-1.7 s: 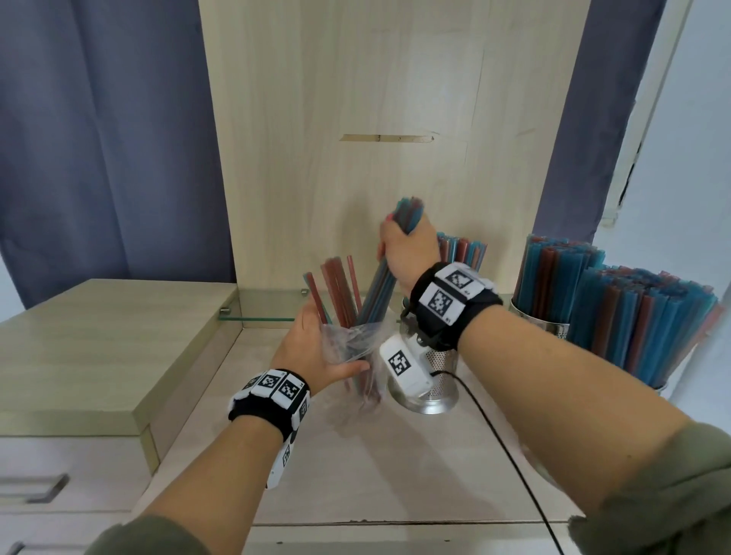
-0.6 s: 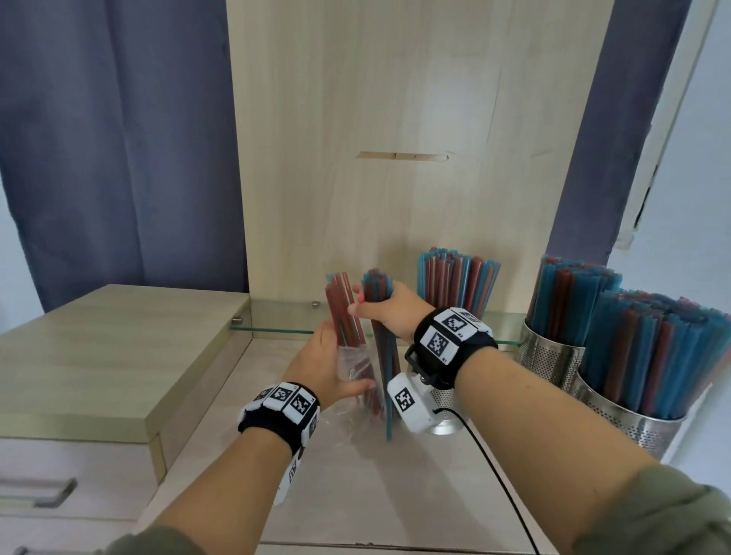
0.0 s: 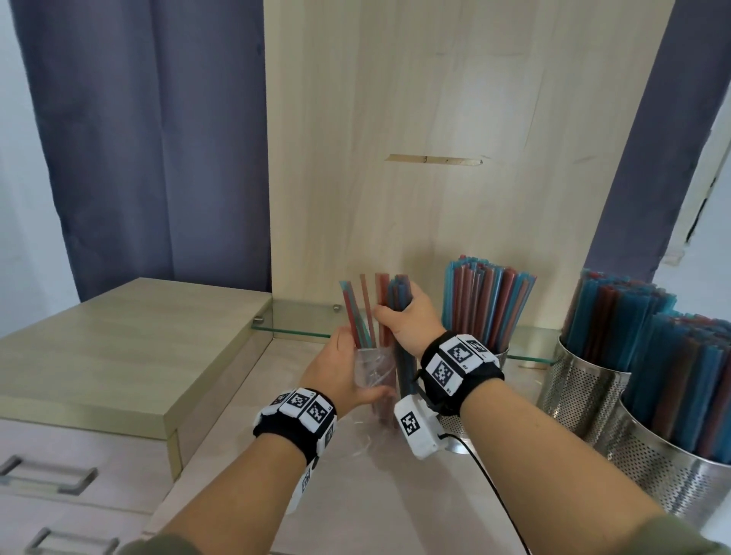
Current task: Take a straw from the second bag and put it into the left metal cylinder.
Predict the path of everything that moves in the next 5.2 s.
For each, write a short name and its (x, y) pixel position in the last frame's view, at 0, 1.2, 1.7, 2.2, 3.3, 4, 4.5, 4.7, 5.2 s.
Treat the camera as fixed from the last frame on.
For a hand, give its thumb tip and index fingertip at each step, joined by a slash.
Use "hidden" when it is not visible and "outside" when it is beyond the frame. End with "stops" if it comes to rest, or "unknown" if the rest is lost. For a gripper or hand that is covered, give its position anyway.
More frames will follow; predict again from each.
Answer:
bunch of blue and red straws: (402, 343) (403, 352) (392, 354) (421, 367) (612, 277) (634, 284) (662, 289) (634, 288) (556, 288)
clear plastic straw bag: (373, 389) (389, 394) (374, 382) (386, 373) (409, 360) (455, 357) (511, 354) stops
left hand: (393, 385)/(356, 327) (404, 399)/(370, 357) (399, 401)/(370, 336) (403, 406)/(370, 334) (386, 381)/(367, 334) (480, 348)/(439, 256) (499, 377)/(465, 291) (500, 385)/(452, 284) (483, 383)/(429, 270)
right hand: (371, 307)/(381, 295) (353, 324)/(364, 303) (357, 317)/(375, 321) (386, 327)/(393, 297) (622, 209)/(660, 219) (622, 223)/(650, 218) (655, 231)/(688, 230) (641, 222)/(672, 227) (566, 223)/(582, 226)

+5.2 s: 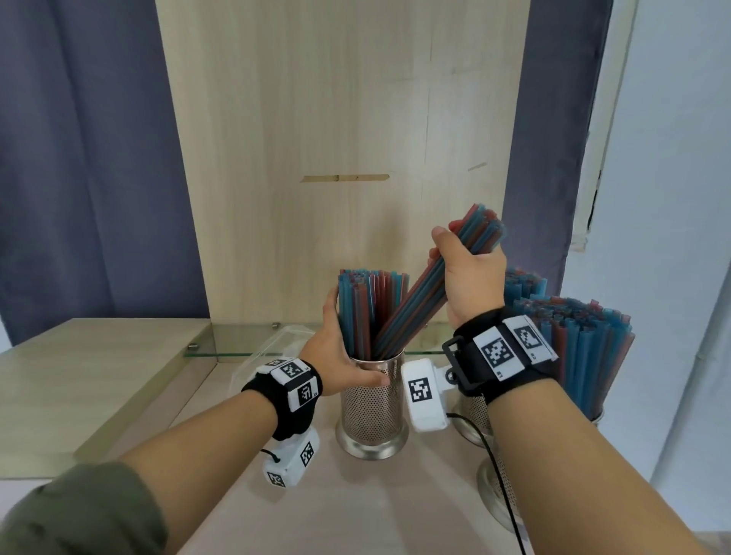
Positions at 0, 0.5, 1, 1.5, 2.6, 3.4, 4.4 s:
bunch of blue and red straws: (434, 286) (412, 289) (406, 295) (391, 309) hidden hidden hidden
perforated metal cylinder with dark red and blue straws: (372, 407) (372, 407) (372, 407) (372, 407) (367, 401) (334, 413) (326, 410)
left hand: (389, 380)/(337, 281) (388, 379)/(344, 288) (390, 375)/(345, 286) (382, 377)/(344, 289) (368, 373)/(351, 309) (355, 373)/(324, 326) (344, 374)/(317, 332)
right hand: (435, 228)/(446, 229) (409, 241)/(416, 241) (400, 255)/(403, 256) (365, 299)/(382, 295) (367, 345)/(378, 304) (376, 377)/(386, 324) (373, 405)/(393, 356)

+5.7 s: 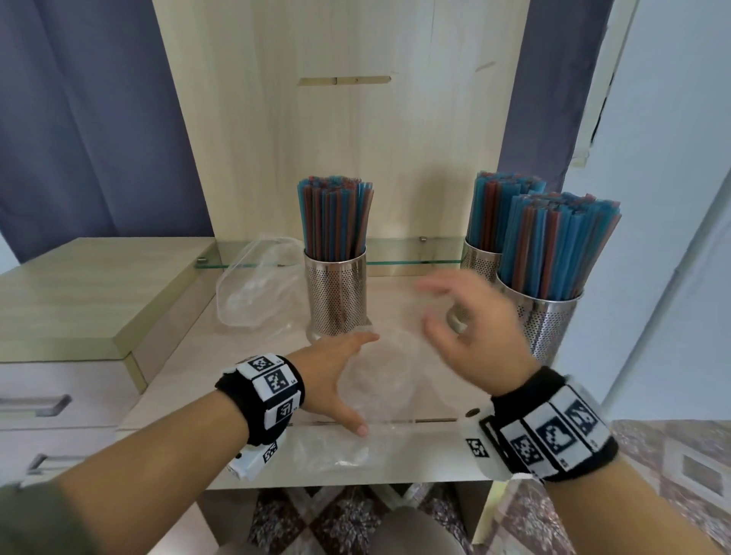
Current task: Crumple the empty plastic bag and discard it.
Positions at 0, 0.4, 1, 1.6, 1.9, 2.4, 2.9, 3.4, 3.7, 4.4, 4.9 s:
clear plastic straw bag: (260, 281) (260, 281) (260, 281) (260, 281) (270, 281) (263, 298) (315, 331) (278, 330) (286, 330) (541, 395) (674, 463)
crumpled clear plastic bag: (365, 395) (364, 398) (358, 388) (371, 327) (410, 333) (416, 367) (328, 346) (305, 331) (315, 326) (543, 421) (682, 479)
perforated metal cylinder with mostly blue straws: (537, 330) (513, 344) (415, 295) stops
left hand: (367, 430)/(377, 332) (361, 426)/(368, 335) (357, 421)/(361, 334) (358, 330)/(345, 243) (283, 297)/(244, 240) (256, 324)/(242, 298) (336, 401)/(319, 298) (277, 364)/(269, 305) (287, 364)/(280, 301) (542, 485)/(592, 362) outside/(690, 411)
right hand: (430, 305)/(424, 274) (476, 312)/(561, 270) (402, 279)/(455, 237) (354, 362)/(357, 275) (410, 356)/(403, 295) (421, 386)/(415, 332) (318, 362)/(341, 277) (331, 294)/(370, 248) (337, 283)/(361, 263) (508, 349)/(508, 329) (648, 488)/(630, 414)

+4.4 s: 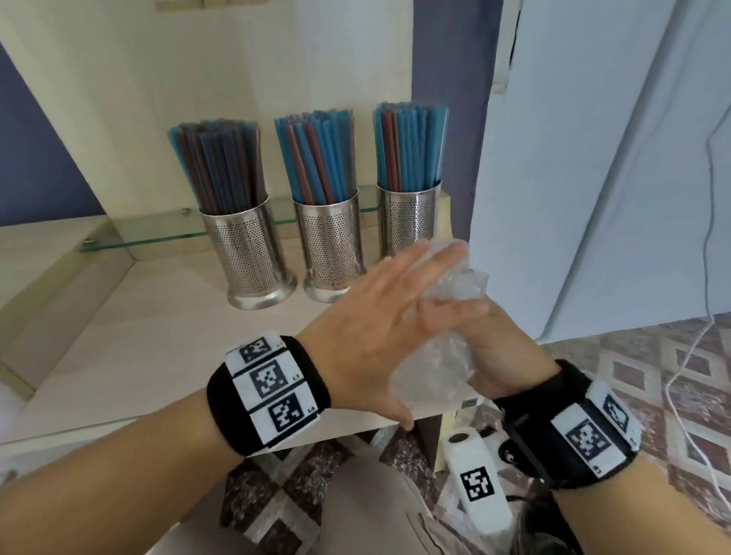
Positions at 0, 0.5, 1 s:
clear plastic straw bag: (440, 332) (568, 373) (589, 526)
crumpled clear plastic bag: (436, 357) (566, 390) (589, 539)
left hand: (440, 419)/(474, 290) (581, 469)/(571, 324) (511, 394)/(497, 354)
right hand: (395, 289)/(407, 270) (534, 403)/(525, 336) (575, 538)/(599, 504)

